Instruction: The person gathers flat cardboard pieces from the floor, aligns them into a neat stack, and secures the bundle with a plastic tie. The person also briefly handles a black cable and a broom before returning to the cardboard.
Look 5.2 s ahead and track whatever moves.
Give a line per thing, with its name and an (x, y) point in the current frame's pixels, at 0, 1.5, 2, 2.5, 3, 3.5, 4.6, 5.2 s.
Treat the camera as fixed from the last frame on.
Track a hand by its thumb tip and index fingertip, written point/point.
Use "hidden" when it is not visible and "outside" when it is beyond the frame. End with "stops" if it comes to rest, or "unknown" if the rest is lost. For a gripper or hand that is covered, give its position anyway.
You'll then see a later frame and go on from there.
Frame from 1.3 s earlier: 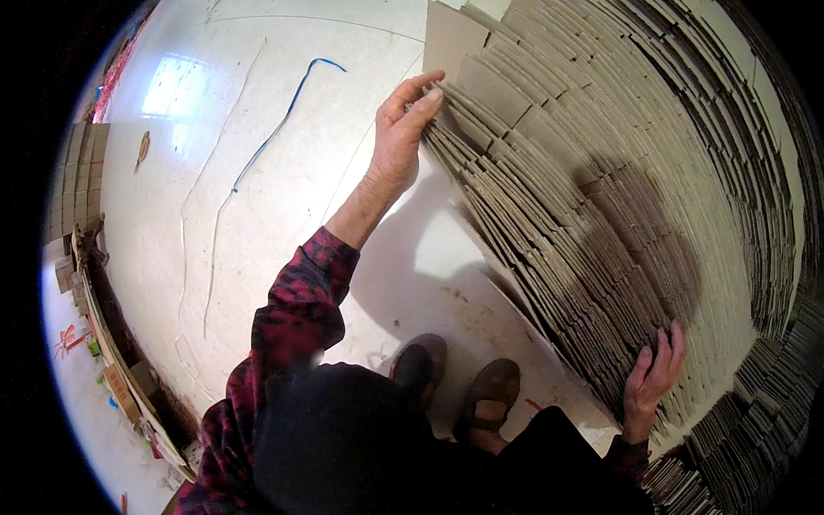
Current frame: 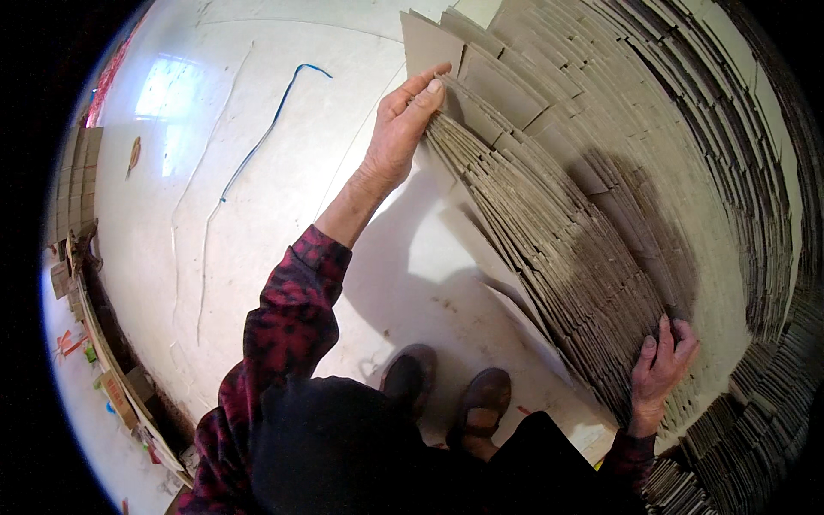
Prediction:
stack of flattened cardboard pieces: (551, 264) (536, 260) (526, 246) (533, 234) (547, 246) (520, 299) (508, 320) (558, 268)
left hand: (439, 86)/(451, 72) (385, 68)/(385, 73) (407, 57)/(415, 55) (421, 42)/(430, 30) (416, 35)/(418, 51) (364, 101)/(370, 115) (359, 153)/(362, 160) (452, 71)/(451, 78)
right hand: (652, 336)/(666, 316) (652, 320)/(657, 300) (654, 316)/(660, 292) (654, 316)/(658, 285) (647, 308)/(660, 268) (621, 342)/(631, 305) (657, 317)/(672, 310) (662, 289)/(674, 281)

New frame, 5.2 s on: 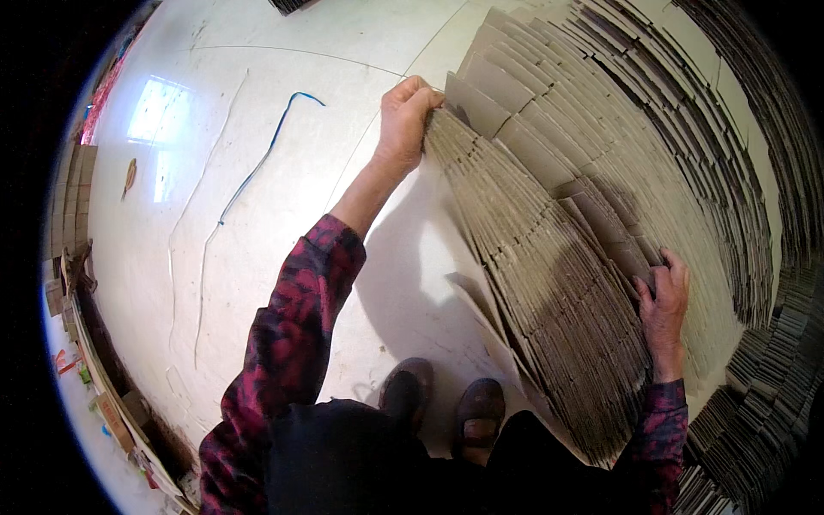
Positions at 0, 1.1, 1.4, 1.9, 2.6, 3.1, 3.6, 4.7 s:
stack of flattened cardboard pieces: (541, 273) (548, 273) (544, 282) (542, 279) (531, 294) stops
left hand: (434, 97)/(433, 103) (437, 91)/(438, 104) (431, 111)/(431, 114) (441, 102)/(439, 79) (402, 127)/(403, 134) (403, 128)/(405, 134) (403, 129)/(405, 134) (404, 119)/(409, 92)
right hand: (644, 286)/(654, 276) (629, 304)/(636, 265) (657, 273)/(675, 242) (648, 281)/(661, 253) (659, 269)/(675, 237) (647, 260)/(660, 229) (664, 273)/(670, 255) (631, 295)/(635, 272)

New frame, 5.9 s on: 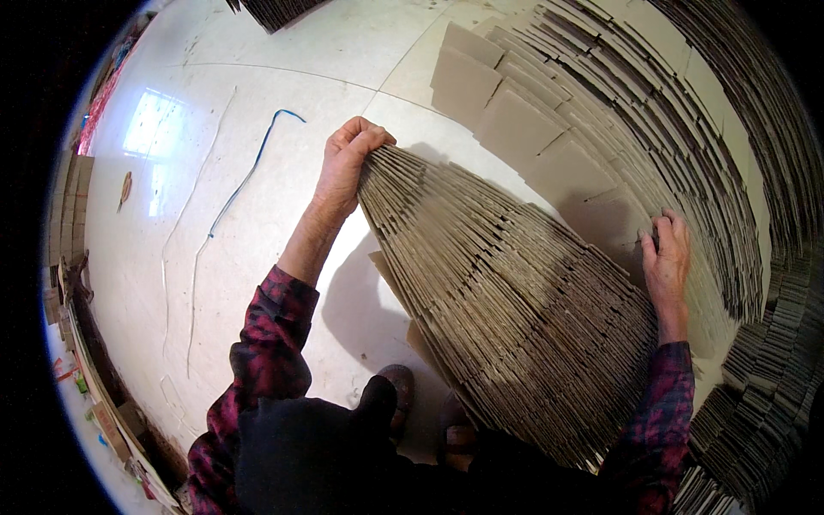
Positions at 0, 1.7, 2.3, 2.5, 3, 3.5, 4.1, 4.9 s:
stack of flattened cardboard pieces: (507, 296) (507, 294) (508, 288) (504, 283) (488, 315) (512, 318) (498, 308) (498, 302)
left hand: (379, 132)/(381, 140) (381, 133)/(383, 140) (382, 130)/(383, 128) (383, 127)/(385, 101) (359, 142)/(360, 147) (575, 320)/(591, 276) stops
right hand: (649, 236)/(659, 221) (638, 238)/(647, 230) (630, 289)/(628, 245) (620, 292)/(615, 252) (590, 312)/(600, 278) (623, 294)/(635, 260) (658, 253)/(674, 231) (661, 237)/(671, 219)

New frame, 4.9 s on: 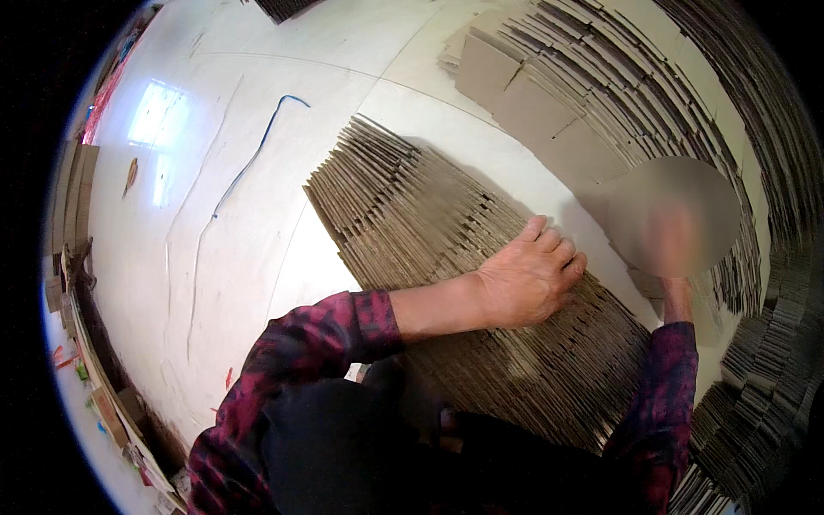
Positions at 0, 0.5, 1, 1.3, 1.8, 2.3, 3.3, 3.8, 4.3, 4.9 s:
stack of flattened cardboard pieces: (487, 277) (472, 273) (484, 262) (499, 251) (486, 267) (475, 260) (525, 320) (549, 283) (543, 285) (573, 312)
left hand: (565, 295)/(582, 257) (558, 293)/(573, 260) (580, 280)/(593, 240) (590, 259)/(594, 219) (536, 181)/(556, 123) (457, 85)/(464, 40) (469, 396)/(507, 398) (525, 345)/(568, 339) (518, 358)/(550, 350) (509, 369)/(526, 347)
right hand: (654, 221)/(665, 203) (632, 270)/(631, 229) (618, 273)/(617, 243) (644, 295)/(646, 288) (620, 310)/(629, 300) (625, 306)/(633, 297) (607, 289)/(616, 291) (622, 236)/(630, 236) (616, 254)/(624, 257) (598, 259)/(610, 254)

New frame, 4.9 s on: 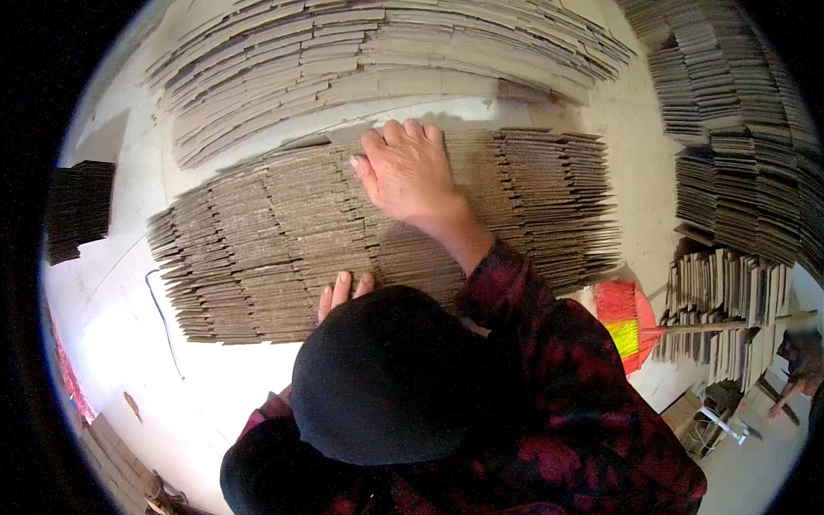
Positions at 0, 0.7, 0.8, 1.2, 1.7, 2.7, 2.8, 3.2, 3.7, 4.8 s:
stack of flattened cardboard pieces: (386, 225) (421, 206) (444, 208) (430, 214) (428, 220) (319, 240) (305, 251) (312, 234) (260, 269) (266, 270)
left hand: (382, 316)/(377, 288) (332, 156)/(319, 152) (341, 156)/(329, 150) (336, 158)/(324, 148) (341, 158)/(328, 146) (239, 266)/(228, 249) (185, 336)/(178, 321) (214, 388)/(210, 384) (235, 380)/(234, 381) (237, 363)/(227, 367)
right hand: (360, 165)/(374, 147) (519, 172)/(541, 126) (554, 181)/(573, 147) (629, 206)/(603, 191) (620, 194)/(594, 172) (392, 149)/(395, 118) (383, 153)/(386, 123) (401, 133)/(405, 104) (411, 125)/(422, 97) (407, 126)/(423, 97)

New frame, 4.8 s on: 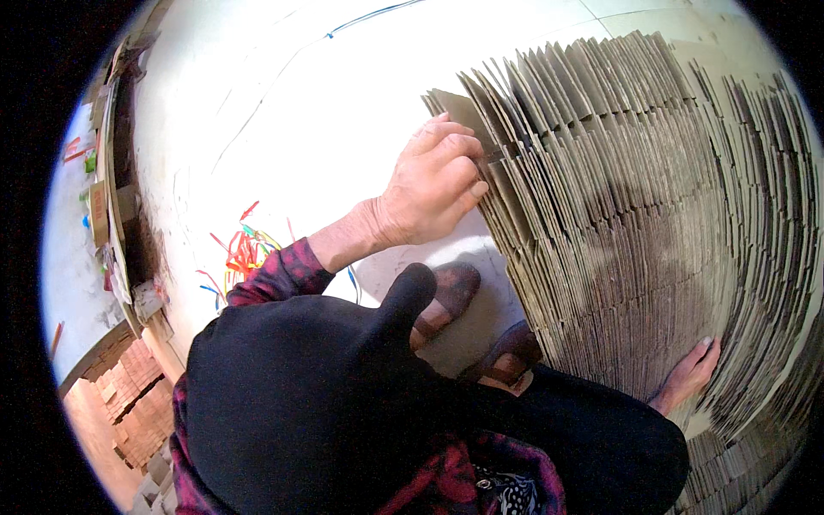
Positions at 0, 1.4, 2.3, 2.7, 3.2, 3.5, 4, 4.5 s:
stack of flattened cardboard pieces: (605, 219) (610, 228) (611, 215) (611, 214) (616, 218) (615, 215) (618, 212) (621, 209)
left hand: (479, 187)/(471, 173) (520, 157)/(506, 140) (594, 176)/(559, 140) (594, 168)/(565, 131) (613, 150)/(599, 121) (615, 129)/(643, 96) (634, 135)/(616, 107) (647, 139)/(634, 107)

